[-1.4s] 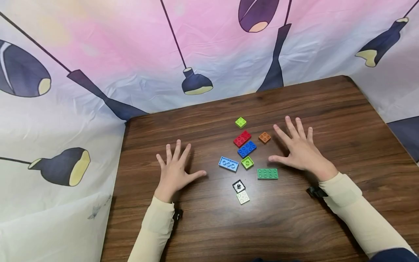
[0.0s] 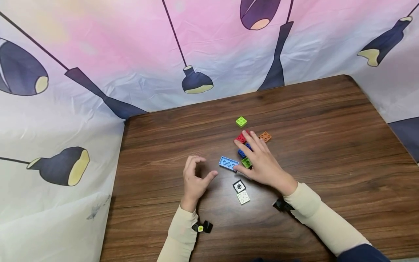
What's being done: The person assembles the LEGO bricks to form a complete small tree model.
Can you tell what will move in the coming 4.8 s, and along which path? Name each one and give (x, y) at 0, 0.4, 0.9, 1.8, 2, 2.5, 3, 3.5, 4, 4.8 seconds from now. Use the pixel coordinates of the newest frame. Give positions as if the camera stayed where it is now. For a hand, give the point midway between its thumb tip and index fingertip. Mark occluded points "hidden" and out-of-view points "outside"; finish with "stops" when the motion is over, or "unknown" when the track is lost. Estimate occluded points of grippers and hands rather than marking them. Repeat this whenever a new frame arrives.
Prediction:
lime green square brick: (243, 197) (243, 197) (243, 197) (241, 191) (240, 191) (238, 185) (243, 179) (243, 180) (244, 182) (245, 183)
black square brick: (239, 186) (239, 186) (237, 182) (240, 177) (241, 174) (243, 169) (239, 163) (241, 167) (242, 173) (244, 176)
left hand: (207, 167) (221, 190) (232, 204) (236, 194) (235, 191) (233, 185) (240, 177) (241, 181) stops
right hand: (230, 155) (229, 167) (228, 185) (229, 170) (230, 167) (233, 162) (235, 161) (235, 168) (236, 174) (240, 176)

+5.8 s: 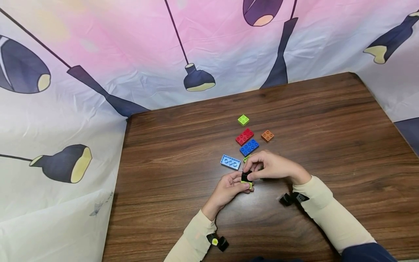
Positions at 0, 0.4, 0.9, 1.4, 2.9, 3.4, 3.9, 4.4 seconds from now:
right hand: (242, 177) (242, 178) (242, 177) (241, 178) (242, 180) (242, 181) (240, 176) (240, 161)

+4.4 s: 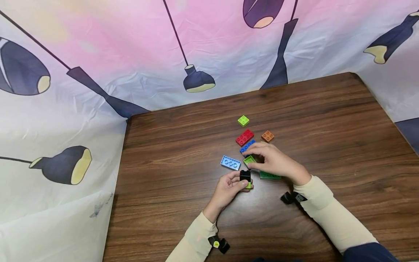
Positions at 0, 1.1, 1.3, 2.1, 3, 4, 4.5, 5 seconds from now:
lime green square brick: (249, 162) (250, 164) (251, 164) (250, 161) (247, 159) (244, 165) stops

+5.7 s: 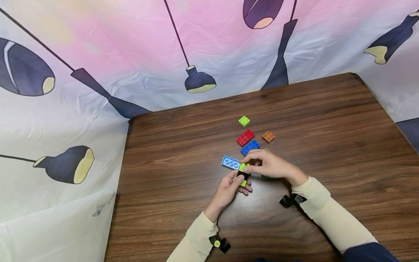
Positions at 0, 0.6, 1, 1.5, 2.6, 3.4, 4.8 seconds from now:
lime green square brick: (243, 183) (243, 185) (244, 185) (244, 185) (244, 186) (244, 186) (233, 183)
lime green square brick: (244, 168) (245, 169) (245, 170) (245, 171) (245, 172) (245, 172) (235, 168)
left hand: (242, 174) (243, 176) (243, 177) (243, 177) (243, 176) (243, 176) (232, 173)

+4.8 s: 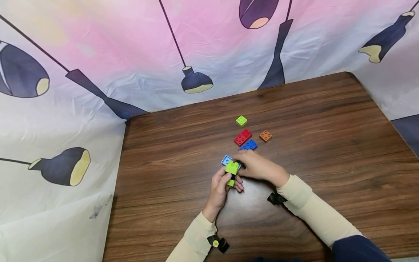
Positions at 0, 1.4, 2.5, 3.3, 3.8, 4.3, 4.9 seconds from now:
lime green square brick: (232, 168) (239, 170) stops
light blue long brick: (230, 162) (242, 153) (238, 159) stops
right hand: (230, 170) (232, 146) (227, 154) stops

